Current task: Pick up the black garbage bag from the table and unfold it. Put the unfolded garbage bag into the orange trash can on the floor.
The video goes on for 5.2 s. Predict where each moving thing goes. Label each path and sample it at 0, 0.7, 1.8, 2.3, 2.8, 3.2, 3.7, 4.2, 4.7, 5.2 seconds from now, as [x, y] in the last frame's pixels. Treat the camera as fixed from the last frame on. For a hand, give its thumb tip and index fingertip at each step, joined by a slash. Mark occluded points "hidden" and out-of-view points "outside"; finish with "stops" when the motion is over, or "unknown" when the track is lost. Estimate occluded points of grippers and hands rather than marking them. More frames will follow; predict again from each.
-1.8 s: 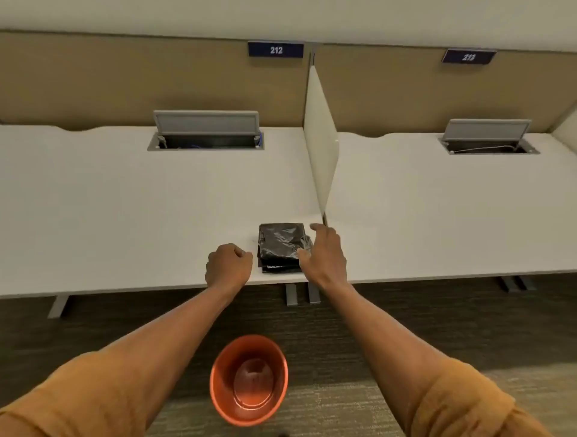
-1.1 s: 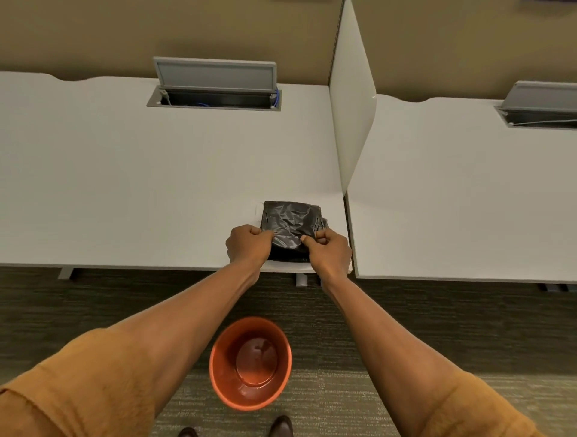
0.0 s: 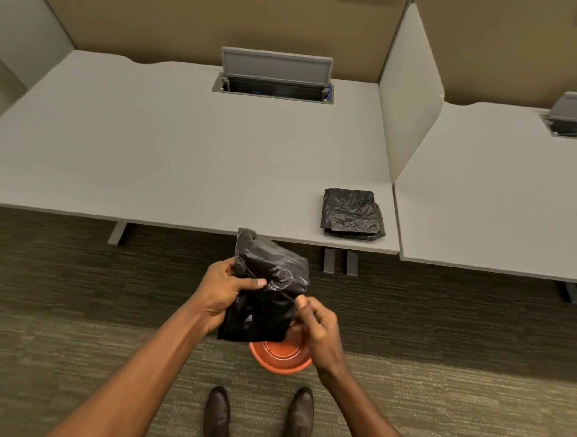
black garbage bag: [264, 288] [245, 313] [246, 306] [247, 305] [256, 320] [255, 348] [241, 362] [256, 368] [243, 328] [245, 359]
left hand: [264, 287]/[263, 270] [243, 318]/[241, 315] [238, 303]/[240, 292] [207, 308]/[214, 289] [211, 338]/[219, 316] [257, 337]/[249, 315] [188, 311]/[199, 307] [216, 307]/[212, 332] [159, 281]/[165, 306] [162, 320]/[166, 344]
right hand: [295, 298]/[289, 319] [270, 300]/[275, 288] [269, 289]/[274, 293] [285, 299]/[282, 301] [301, 303]/[299, 290] [284, 306]/[285, 301] [287, 344]/[284, 323] [316, 314]/[306, 328] [331, 320]/[323, 313] [311, 355]/[314, 363]

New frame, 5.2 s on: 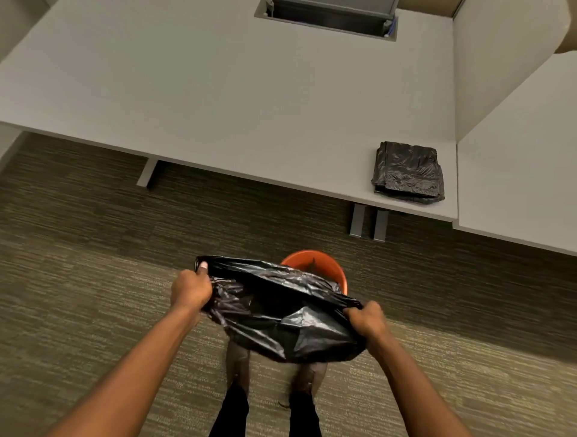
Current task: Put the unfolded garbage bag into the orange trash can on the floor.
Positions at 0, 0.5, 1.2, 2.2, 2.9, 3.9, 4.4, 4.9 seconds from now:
black garbage bag: [281, 309] [304, 246] [294, 325] [312, 305] [306, 313] [309, 304] [307, 307] [311, 302]
left hand: [201, 263]/[206, 286] [222, 250]/[204, 230] [213, 310]/[219, 318] [257, 283]/[263, 290] [263, 284]/[265, 296] [264, 278]/[265, 286] [262, 282]/[262, 292] [267, 280]/[267, 286]
right hand: [346, 312]/[348, 321] [389, 253]/[388, 248] [368, 320]/[361, 316] [365, 304]/[361, 317] [351, 323]/[344, 330] [352, 315]/[344, 318] [346, 317]/[340, 326] [353, 312]/[347, 316]

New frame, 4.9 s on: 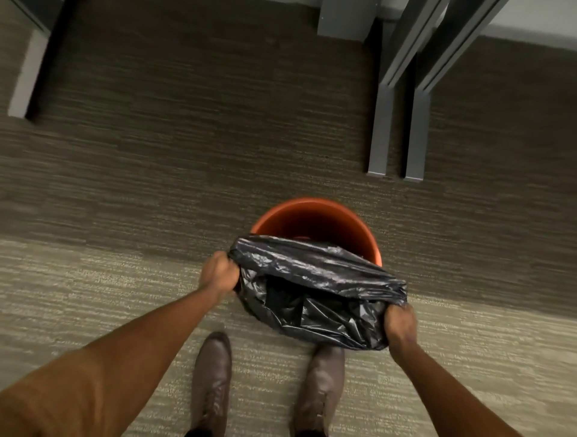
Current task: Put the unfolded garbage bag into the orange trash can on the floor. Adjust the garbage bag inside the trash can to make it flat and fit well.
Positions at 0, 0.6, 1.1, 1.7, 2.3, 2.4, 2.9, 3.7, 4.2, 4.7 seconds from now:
black garbage bag: [316, 292] [314, 277] [311, 270] stops
left hand: [232, 259]/[233, 271] [245, 226]/[244, 221] [263, 208]/[258, 214] [268, 201]/[264, 207] [286, 238]/[275, 224] [305, 277]/[290, 256] [320, 347]/[287, 315] [314, 347]/[282, 309] [268, 243]/[253, 233] [253, 246]/[246, 243]
right hand: [391, 303]/[381, 309] [387, 263]/[391, 262] [375, 231]/[371, 231] [362, 216]/[357, 217] [380, 224]/[390, 217] [374, 226]/[388, 213] [310, 313]/[316, 297] [289, 287]/[273, 274] [356, 236]/[376, 224] [364, 233]/[358, 234]

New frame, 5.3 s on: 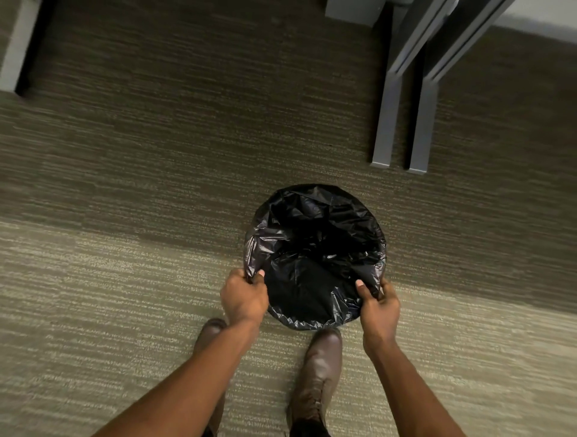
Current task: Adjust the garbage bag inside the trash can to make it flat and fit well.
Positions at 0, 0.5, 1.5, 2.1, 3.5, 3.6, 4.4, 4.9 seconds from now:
left hand: [262, 274]/[255, 278] [269, 275]/[257, 301] [259, 272]/[246, 284] [265, 269]/[261, 260] [252, 253]/[235, 262] [249, 244]/[239, 250] [237, 233]/[242, 244] [294, 260]/[268, 222]
right hand: [356, 284]/[364, 276] [369, 285]/[379, 293] [373, 281]/[375, 285] [354, 279]/[351, 271] [340, 189]/[354, 194] [327, 179]/[340, 190] [331, 164]/[340, 180] [292, 210]/[293, 177]

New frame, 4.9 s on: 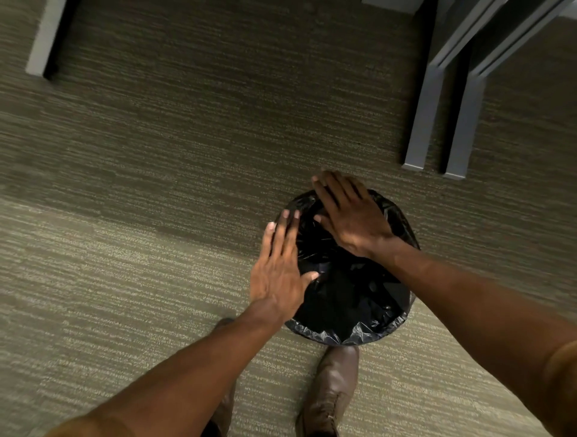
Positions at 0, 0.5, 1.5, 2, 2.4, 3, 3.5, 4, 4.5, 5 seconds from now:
black garbage bag: [347, 270] [345, 267] [341, 268] [341, 267] [341, 265] [342, 268] [342, 265] [359, 220] [398, 126] [402, 124]
orange trash can: [347, 270] [347, 270] [347, 270] [347, 270] [347, 270] [347, 270] [344, 266] [360, 220] [398, 127] [400, 129]
left hand: [317, 269]/[292, 225] [316, 275]/[289, 223] [283, 288]/[277, 290] [301, 314]/[288, 326] [318, 336]/[310, 331] [283, 278]/[255, 268] [280, 268]/[266, 257] [297, 227]/[289, 221] [337, 139]/[329, 129] [345, 135]/[340, 121]
right hand: [318, 213]/[321, 177] [377, 218]/[399, 189] [374, 302]/[372, 297] [399, 333]/[382, 346] [339, 327]/[341, 315] [385, 320]/[390, 321] [396, 299]/[401, 298] [415, 252]/[418, 260] [454, 155]/[452, 168] [453, 151]/[452, 171]

